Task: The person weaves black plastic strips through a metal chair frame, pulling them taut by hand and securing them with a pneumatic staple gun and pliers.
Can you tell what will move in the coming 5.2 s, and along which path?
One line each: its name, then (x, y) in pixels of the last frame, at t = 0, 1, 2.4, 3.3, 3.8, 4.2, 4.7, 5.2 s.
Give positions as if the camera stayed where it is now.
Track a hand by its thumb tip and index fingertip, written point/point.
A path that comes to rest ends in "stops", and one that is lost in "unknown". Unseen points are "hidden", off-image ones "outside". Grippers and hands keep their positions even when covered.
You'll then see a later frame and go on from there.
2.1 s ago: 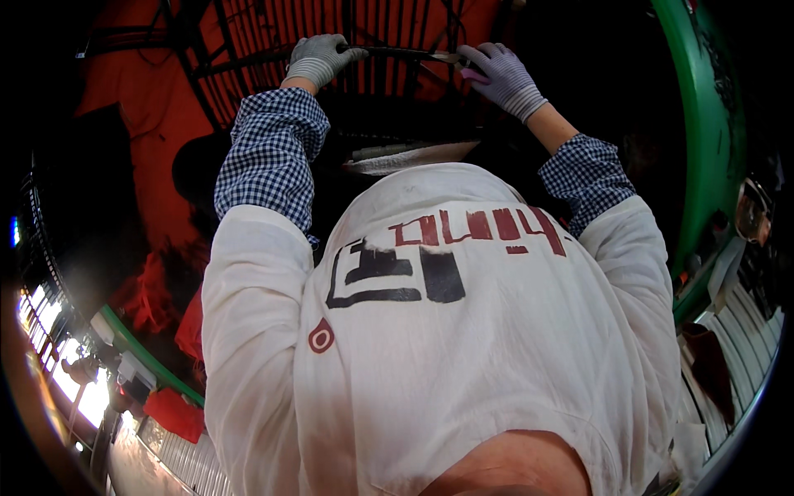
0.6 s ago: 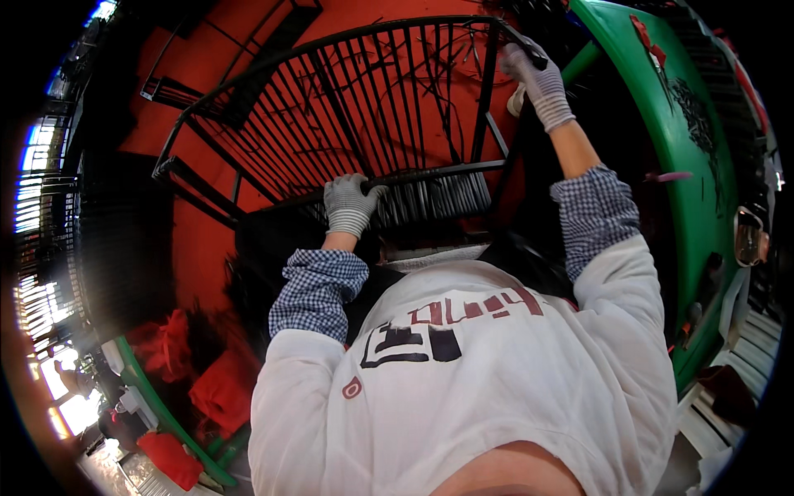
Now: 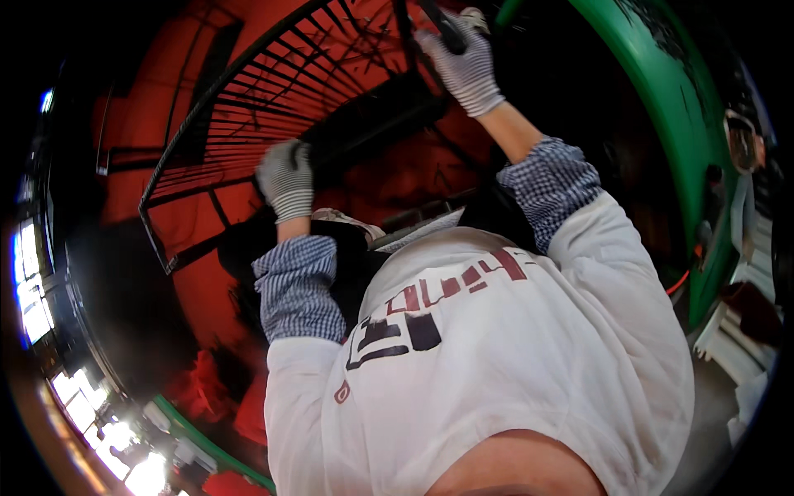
black metal chair frame: (310, 112) (348, 92) (305, 155) (297, 151) (305, 177) (308, 211) (320, 201) (319, 203)
left hand: (296, 139)/(276, 133) (235, 79)/(224, 75) (326, 94)/(324, 74) (264, 74)/(266, 60) (307, 107)/(304, 88) (337, 164)/(330, 142) (344, 171)/(332, 155) (364, 165)/(348, 150)
right hand: (420, 34)/(424, 22) (532, 173)/(536, 173) (338, 99)/(344, 84) (645, 246)/(647, 244) (390, 143)/(382, 115) (374, 161)/(370, 152) (357, 161)/(354, 146) (391, 170)/(377, 165)

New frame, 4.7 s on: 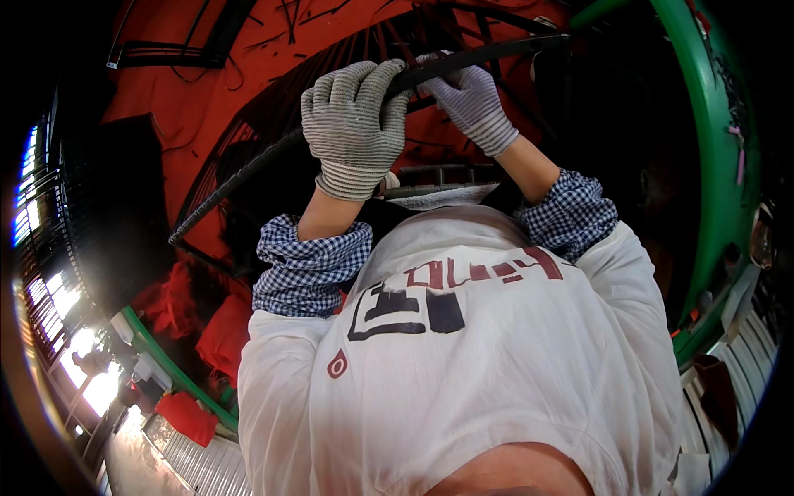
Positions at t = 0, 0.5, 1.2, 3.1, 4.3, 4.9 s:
black plastic strip: hidden (443, 103) (440, 103) (436, 66) hidden (444, 44)
left hand: (401, 86)/(396, 62) (430, 88)/(418, 63) (417, 80)/(413, 51) (438, 69)/(424, 51) (452, 74)/(430, 59) (457, 77)/(433, 56)
right hand: (414, 82)/(416, 66) (456, 105)/(440, 94) (463, 110)/(452, 121) outside outside (472, 57)/(475, 46)

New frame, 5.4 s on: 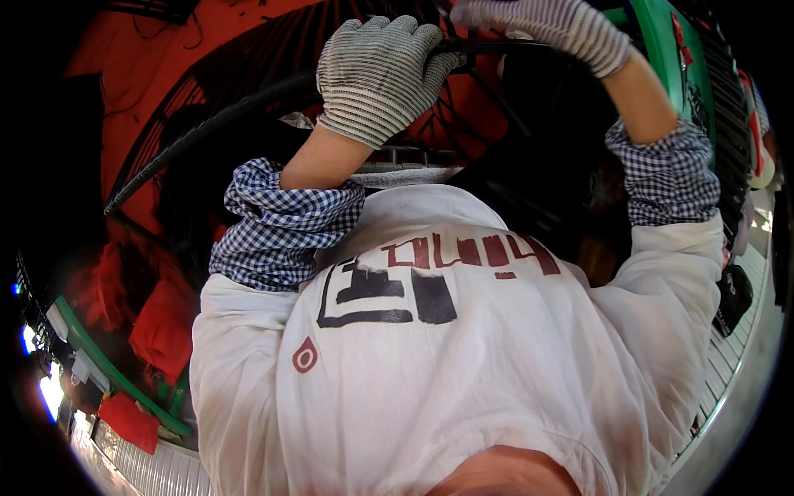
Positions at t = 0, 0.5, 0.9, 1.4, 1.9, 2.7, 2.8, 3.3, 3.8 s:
black metal chair frame: (329, 87) (338, 82) (347, 78) (359, 84) (346, 86) (344, 74) (338, 72) (309, 68) (313, 62)
black plastic strip: (447, 19) (447, 34) (447, 47) (448, 62) (463, 47) (486, 25) (484, 24) (464, 35) (450, 41)
left hand: (456, 62)/(429, 36) (441, 60)/(434, 25) (437, 57)/(439, 24) (436, 65)/(436, 36) (446, 62)/(433, 45) (360, 55)/(347, 18) (317, 64)/(296, 39) (281, 46)/(274, 36) (314, 91)/(316, 74)
right hand: (468, 16)/(478, 16) (436, 20)/(442, 19) (430, 18)/(434, 23) (438, 81)/(426, 70) (520, 78)/(503, 98) (426, 5)/(432, 14) outside/(433, 5) (417, 1)/(404, 6) (418, 16)/(408, 12)

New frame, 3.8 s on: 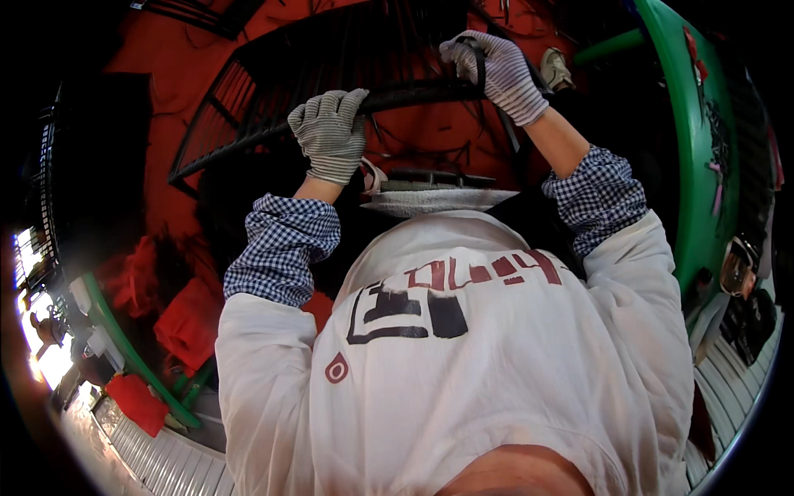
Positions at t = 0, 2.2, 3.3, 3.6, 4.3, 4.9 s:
black metal chair frame: (360, 81) outside (395, 73) (394, 74) (391, 75) (384, 61)
black plastic strip: (479, 64) outside (479, 125) (556, 37) (475, 56) (581, 133)
left hand: (360, 107)/(362, 91) outside (377, 37)/(365, 32) (387, 47)/(376, 34) (389, 59)/(380, 43) outside
right hand: (450, 43)/(441, 39) outside (472, 103)/(469, 101) (547, 83)/(547, 77) (469, 24)/(460, 24) (528, 107)/(520, 99)

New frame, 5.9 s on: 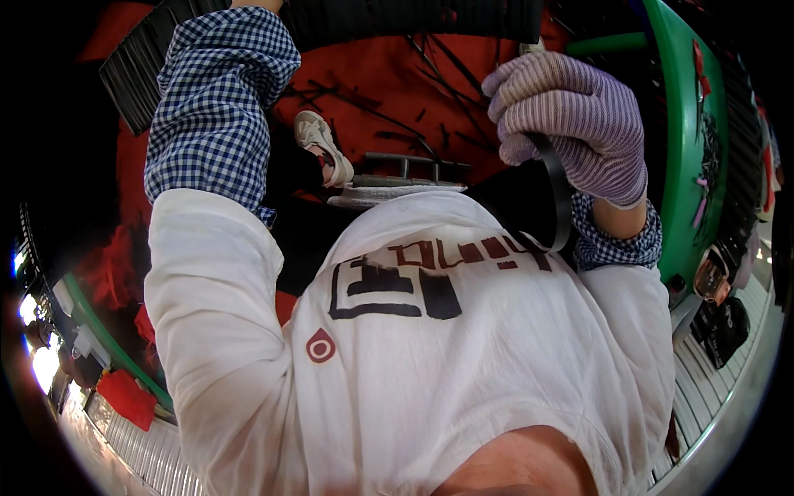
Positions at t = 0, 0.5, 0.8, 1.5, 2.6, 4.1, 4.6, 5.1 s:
black metal chair frame: (347, 15) (346, 10) (352, 36) (349, 55) (328, 63) (342, 65) stops
black plastic strip: (556, 180) outside outside (449, 24) hidden hidden (417, 37) (410, 44)
left hand: outside outside (353, 4)/outside (357, 42)/(351, 27) (364, 115)/(361, 102) (401, 19)/(391, 15) (407, 29)/(401, 33) (406, 28)/(404, 31)
right hand: (516, 162)/(512, 127) outside outside outside/(423, 9) outside/(394, 2) (405, 28)/(408, 31) (425, 41)/(425, 29) (406, 38)/(405, 38)

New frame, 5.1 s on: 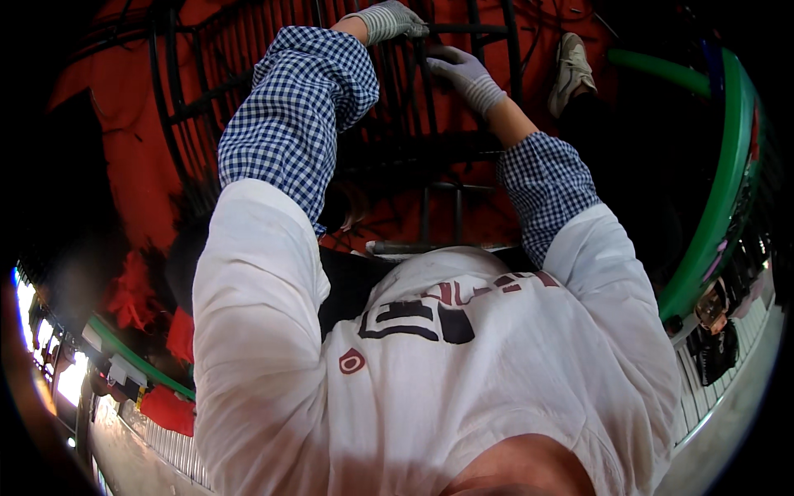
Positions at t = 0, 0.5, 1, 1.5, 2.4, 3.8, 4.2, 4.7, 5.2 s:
black plastic strip: (428, 56) (423, 62) (420, 48) hidden hidden (423, 30) (424, 35) (424, 43) hidden
left hand: (422, 33)/(419, 33) (424, 32)/(420, 31) (423, 32)/(419, 30) (416, 18)/(413, 28) (430, 31)/(423, 20) (418, 25)/(407, 24) (441, 32)/(430, 17) (434, 36)/(431, 32) (415, 8)/(417, 16)
right hand: (425, 55)/(422, 49) (415, 57)/(412, 53) (425, 69)/(411, 57) outside (429, 17)/(431, 17) (426, 11)/(433, 16) (439, 22)/(436, 22) (435, 53)/(424, 39) (436, 8)/(441, 18)

